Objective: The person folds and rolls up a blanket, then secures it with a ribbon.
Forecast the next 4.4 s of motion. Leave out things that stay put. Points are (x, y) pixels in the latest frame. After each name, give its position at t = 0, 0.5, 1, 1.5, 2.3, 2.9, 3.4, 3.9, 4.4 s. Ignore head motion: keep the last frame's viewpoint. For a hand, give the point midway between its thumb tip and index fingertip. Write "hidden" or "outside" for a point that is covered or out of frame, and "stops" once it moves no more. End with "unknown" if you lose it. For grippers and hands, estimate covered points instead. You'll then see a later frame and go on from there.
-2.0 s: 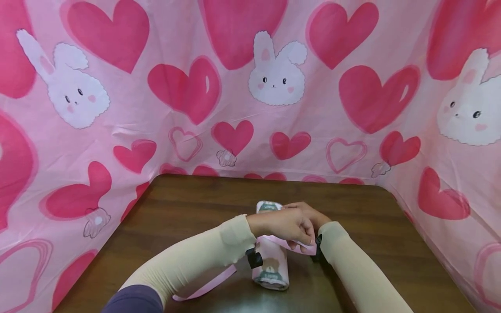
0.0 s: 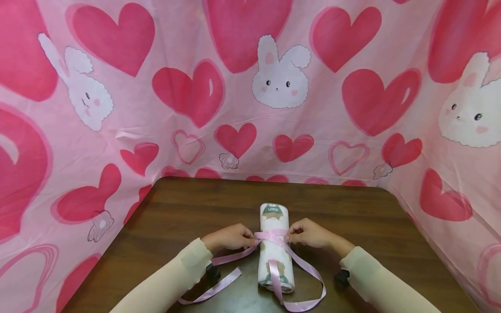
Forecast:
left hand: (256, 249) (260, 243) (261, 243) (265, 241) (265, 236) (267, 235) (267, 233) (269, 232) (265, 233)
right hand: (287, 243) (283, 247) (293, 247) (287, 251) (286, 245) (280, 240) (279, 237) (279, 238) (283, 232)

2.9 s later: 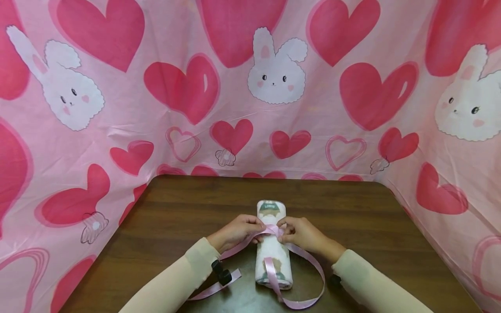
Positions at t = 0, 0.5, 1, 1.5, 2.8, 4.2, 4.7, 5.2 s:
right hand: (278, 238) (277, 235) (277, 236) (281, 229) (279, 228) (281, 220) (284, 215) (288, 214)

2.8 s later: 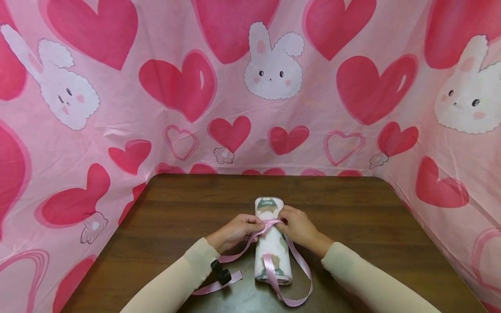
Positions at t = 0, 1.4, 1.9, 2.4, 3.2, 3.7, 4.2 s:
left hand: (265, 231) (259, 231) (258, 231) (256, 231) (255, 234) stops
right hand: (278, 225) (280, 217) (283, 212) (287, 211) (294, 195) (297, 200) (307, 191)

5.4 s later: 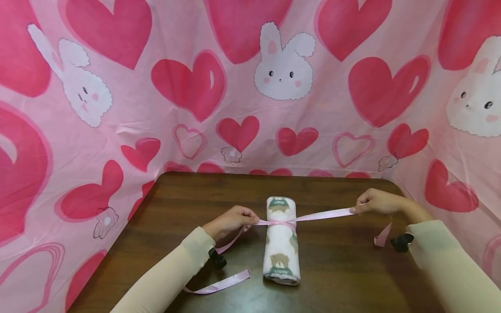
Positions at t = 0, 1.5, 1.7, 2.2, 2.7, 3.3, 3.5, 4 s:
right hand: (360, 217) (308, 229) (312, 231) (315, 230) (319, 224) (325, 225) (321, 227) (316, 228)

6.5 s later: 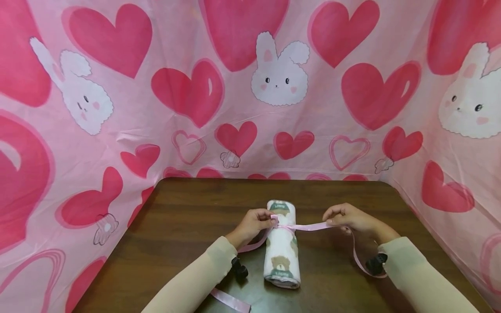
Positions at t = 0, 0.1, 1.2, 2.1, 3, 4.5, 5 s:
right hand: (329, 225) (331, 224) (376, 178) (327, 135) (250, 174) (264, 188) (295, 203)

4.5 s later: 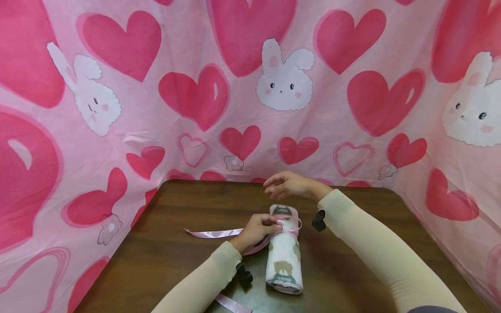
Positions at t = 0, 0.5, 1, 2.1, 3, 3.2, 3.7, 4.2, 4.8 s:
left hand: (283, 228) (282, 227) (284, 226) (285, 226) (278, 222) (272, 215) (267, 217) (256, 219) (260, 224)
right hand: (267, 191) (298, 207) (292, 220) (287, 224) stops

